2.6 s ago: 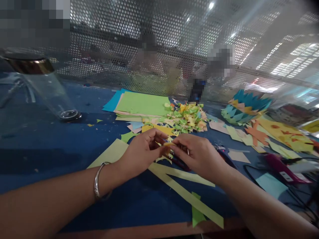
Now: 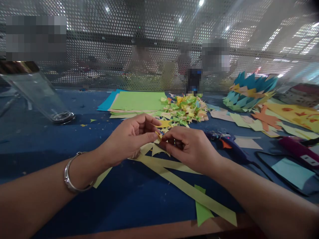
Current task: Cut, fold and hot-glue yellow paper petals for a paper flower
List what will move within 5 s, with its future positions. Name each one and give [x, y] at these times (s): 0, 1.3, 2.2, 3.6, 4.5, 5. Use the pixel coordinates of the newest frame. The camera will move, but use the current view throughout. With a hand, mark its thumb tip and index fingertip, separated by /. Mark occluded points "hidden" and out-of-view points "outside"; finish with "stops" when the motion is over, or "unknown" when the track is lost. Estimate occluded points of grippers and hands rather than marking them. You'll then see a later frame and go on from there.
small folded yellow paper flower: [159, 135] [161, 134] [158, 134] [157, 139] [160, 140] [166, 144]
blue hot glue gun: [230, 144] [230, 144] [230, 144] [230, 144] [266, 139] [256, 143]
left hand: [160, 135]/[161, 127] [161, 132]/[163, 121] [157, 133]/[157, 121] [157, 141]/[156, 121] [159, 138]/[155, 122] [162, 143]/[162, 143]
right hand: [163, 144]/[165, 147] [168, 138]/[168, 143] [169, 139]/[169, 143] [214, 143]/[219, 143] [272, 148]/[271, 159] [270, 152]/[245, 150]

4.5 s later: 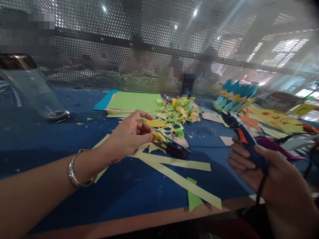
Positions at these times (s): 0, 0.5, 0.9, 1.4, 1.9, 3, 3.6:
small folded yellow paper flower: [157, 137] [163, 140] [164, 144] [165, 152] [164, 154] [163, 146] [165, 145]
blue hot glue gun: [244, 135] [235, 137] [229, 142] [215, 156] [211, 159] [218, 136] [218, 139]
left hand: [156, 135]/[153, 121] [158, 139]/[159, 139] [161, 143]/[159, 141] [160, 150]/[160, 149] [159, 151]/[160, 151] [161, 144]/[158, 140] [163, 142]/[158, 139]
right hand: [249, 143]/[248, 151] [246, 145]/[228, 144] [221, 156]/[220, 166] [201, 170]/[205, 181] [199, 170]/[204, 180] [213, 140]/[221, 152] [172, 149]/[174, 149]

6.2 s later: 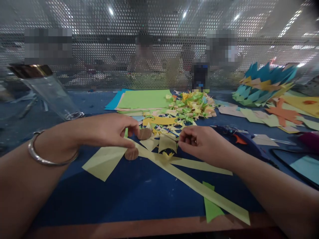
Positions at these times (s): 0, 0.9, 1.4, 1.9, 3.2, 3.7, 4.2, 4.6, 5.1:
small dark red scissors: hidden [196, 120] [195, 122] [181, 127] [174, 131] stops
pale yellow rectangular paper sheet: [105, 161] [106, 164] [120, 162] [142, 157] [146, 150] [145, 151] [146, 154] [146, 156] [147, 157]
right hand: [182, 145]/[185, 148] [197, 116]/[198, 119] [196, 121]/[200, 121] [176, 136]/[176, 126] [173, 136]/[184, 147] [172, 137]/[185, 148] [173, 137]/[186, 148] [172, 138]/[187, 149] [172, 139]/[187, 150]

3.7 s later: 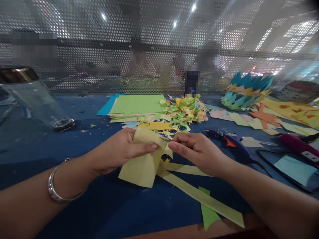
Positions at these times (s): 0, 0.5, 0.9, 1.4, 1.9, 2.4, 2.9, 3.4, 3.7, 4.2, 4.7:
pale yellow rectangular paper sheet: [143, 161] [143, 164] [143, 167] [144, 167] [145, 171] [147, 176] [152, 168] [150, 173] [151, 175] [152, 174] [155, 175]
left hand: [161, 146]/[162, 146] [161, 141]/[159, 149] [162, 144]/[159, 153] [164, 145]/[161, 154] [165, 148]/[162, 158] [167, 149]/[165, 159] [164, 145]/[165, 151] [165, 147]/[164, 156] [166, 148]/[163, 159] stops

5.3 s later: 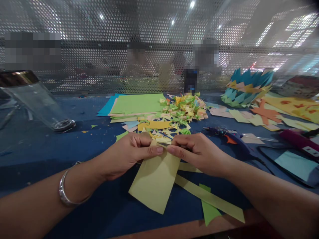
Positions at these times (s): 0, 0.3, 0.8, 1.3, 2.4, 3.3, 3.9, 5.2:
small dark red scissors: [168, 145] [167, 146] [167, 148] [167, 150] [177, 130] [176, 136] [175, 142] hidden
pale yellow rectangular paper sheet: [155, 178] [154, 183] [153, 188] [152, 191] hidden [94, 154] stops
tiny pale yellow paper petal: hidden hidden [162, 142] [162, 143] hidden hidden [153, 140] [155, 130]
left hand: [166, 153]/[165, 159] [167, 153]/[167, 160] [169, 157]/[168, 164] [169, 157]/[168, 166] unknown
right hand: [167, 149]/[183, 157] [167, 151]/[183, 158] [166, 152]/[182, 160] [165, 153]/[179, 162] [172, 133]/[187, 143] [171, 139]/[184, 146] [171, 144]/[183, 148] [160, 141]/[157, 140]

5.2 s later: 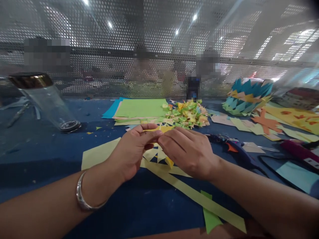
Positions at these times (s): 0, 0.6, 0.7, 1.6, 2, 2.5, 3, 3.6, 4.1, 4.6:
tiny pale yellow paper petal: [160, 134] [165, 136] [164, 136] [167, 135] [166, 136] [168, 137] [168, 136] stops
left hand: [163, 131]/[157, 127] [167, 137]/[161, 127] [168, 138]/[162, 128] [168, 138]/[164, 127] [169, 142]/[167, 131] [169, 141]/[164, 130] [172, 143]/[165, 130] [171, 141]/[163, 131] stops
right hand: [165, 145]/[162, 144] [170, 136]/[170, 138] [169, 137]/[170, 138] [169, 134]/[171, 136] [168, 135]/[173, 138] [170, 136]/[175, 133] [172, 136]/[174, 133] [173, 132]/[171, 131] [167, 137]/[170, 135] [169, 136]/[171, 140]

